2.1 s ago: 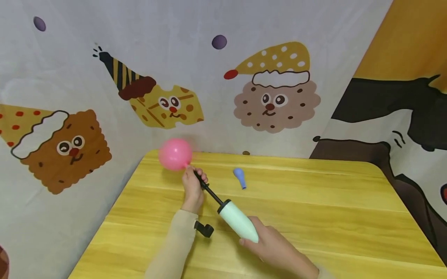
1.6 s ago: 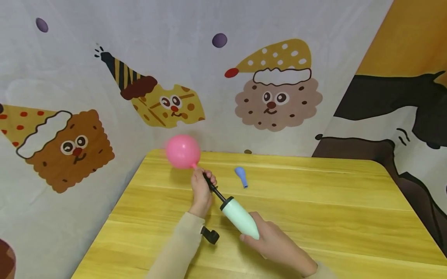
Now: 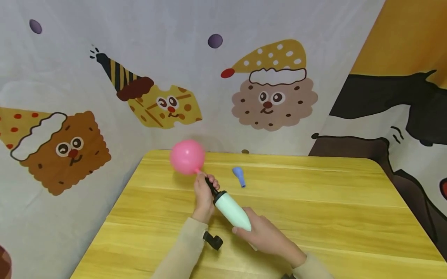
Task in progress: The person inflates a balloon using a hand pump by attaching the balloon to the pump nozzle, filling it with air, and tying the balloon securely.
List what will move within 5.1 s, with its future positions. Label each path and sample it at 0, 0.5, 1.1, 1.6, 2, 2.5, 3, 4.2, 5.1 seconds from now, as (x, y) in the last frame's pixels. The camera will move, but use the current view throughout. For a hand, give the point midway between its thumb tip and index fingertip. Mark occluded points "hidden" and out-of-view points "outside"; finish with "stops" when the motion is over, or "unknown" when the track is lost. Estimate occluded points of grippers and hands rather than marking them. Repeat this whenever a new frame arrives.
pink balloon: (188, 157) (175, 157) (189, 158) (186, 158) (183, 152) (201, 151) (213, 159) (257, 171) (271, 166)
mint green hand pump with black nozzle: (230, 208) (241, 217) (231, 206) (229, 206) (251, 213) (323, 201) (329, 201) (336, 208) (336, 208)
left hand: (206, 175) (193, 170) (208, 175) (201, 170) (198, 169) (202, 181) (208, 190) (248, 201) (250, 208)
right hand: (237, 221) (251, 231) (237, 218) (236, 219) (262, 224) (332, 213) (341, 213) (247, 197) (255, 188)

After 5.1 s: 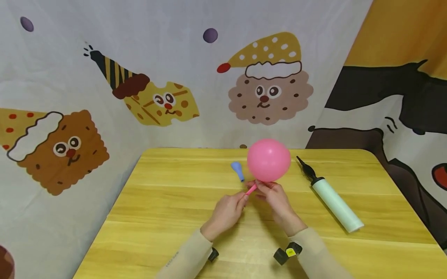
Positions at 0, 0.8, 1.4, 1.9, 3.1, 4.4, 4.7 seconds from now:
pink balloon: (269, 160) (281, 157) (254, 161) (238, 176) (213, 191) (202, 188) (204, 189)
left hand: (249, 202) (255, 206) (257, 212) (254, 198) (238, 202) (234, 188) (236, 194)
right hand: (254, 182) (262, 174) (254, 188) (251, 200) (249, 208) (257, 204) (258, 204)

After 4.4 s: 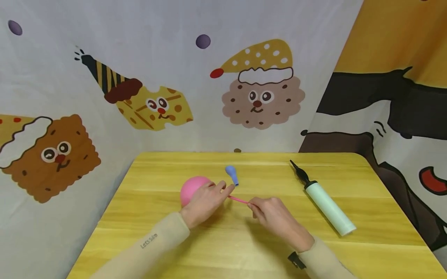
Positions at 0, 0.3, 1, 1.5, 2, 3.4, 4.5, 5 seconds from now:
pink balloon: (196, 192) (197, 194) (205, 193) (205, 189) (203, 191) (241, 211) (236, 213) (225, 196)
left hand: (228, 192) (230, 198) (242, 202) (241, 194) (233, 192) (236, 170) (249, 182) (250, 186)
right hand: (250, 209) (251, 208) (251, 207) (265, 209) (268, 191) (250, 187) (250, 197) (248, 198)

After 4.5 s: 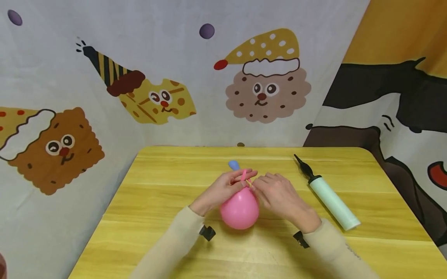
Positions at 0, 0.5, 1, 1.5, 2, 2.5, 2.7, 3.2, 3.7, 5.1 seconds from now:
pink balloon: (240, 208) (229, 190) (238, 198) (244, 212) (239, 218) (238, 223) (238, 223) (238, 226) (237, 222) (243, 230)
left hand: (253, 177) (254, 181) (250, 182) (249, 179) (247, 183) (246, 188) (247, 190) (248, 193) (247, 189) (261, 197)
right hand: (254, 192) (253, 193) (247, 192) (255, 179) (246, 183) (246, 189) (247, 190) (249, 194) (248, 190) (264, 197)

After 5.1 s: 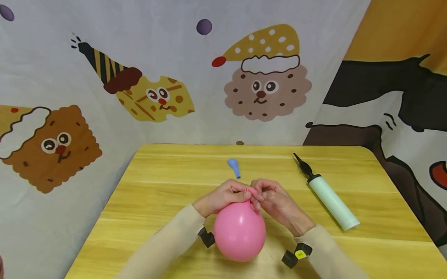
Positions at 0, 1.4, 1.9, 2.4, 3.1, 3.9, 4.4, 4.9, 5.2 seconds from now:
pink balloon: (240, 230) (239, 217) (244, 212) (246, 213) (236, 197) (211, 182) (210, 191) (202, 178) (208, 179)
left hand: (258, 197) (252, 182) (249, 177) (253, 180) (250, 178) (245, 184) (245, 190) (233, 185) (235, 187)
right hand: (261, 198) (256, 191) (254, 187) (257, 187) (251, 180) (251, 186) (247, 190) (255, 198) (251, 197)

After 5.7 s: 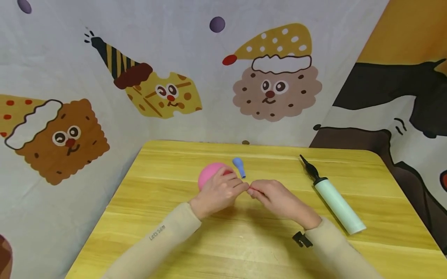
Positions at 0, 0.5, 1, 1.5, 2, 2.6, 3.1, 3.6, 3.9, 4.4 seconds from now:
pink balloon: (214, 178) (200, 166) (211, 195) (224, 228) (229, 237) (234, 193) (227, 196) (234, 232) (238, 199) (232, 192)
left hand: (246, 186) (226, 172) (234, 185) (249, 192) (254, 194) (232, 154) (243, 172) (249, 181) (241, 170) (250, 176)
right hand: (254, 196) (276, 209) (273, 171) (265, 146) (268, 148) (255, 177) (247, 184) (264, 162) (255, 179) (244, 183)

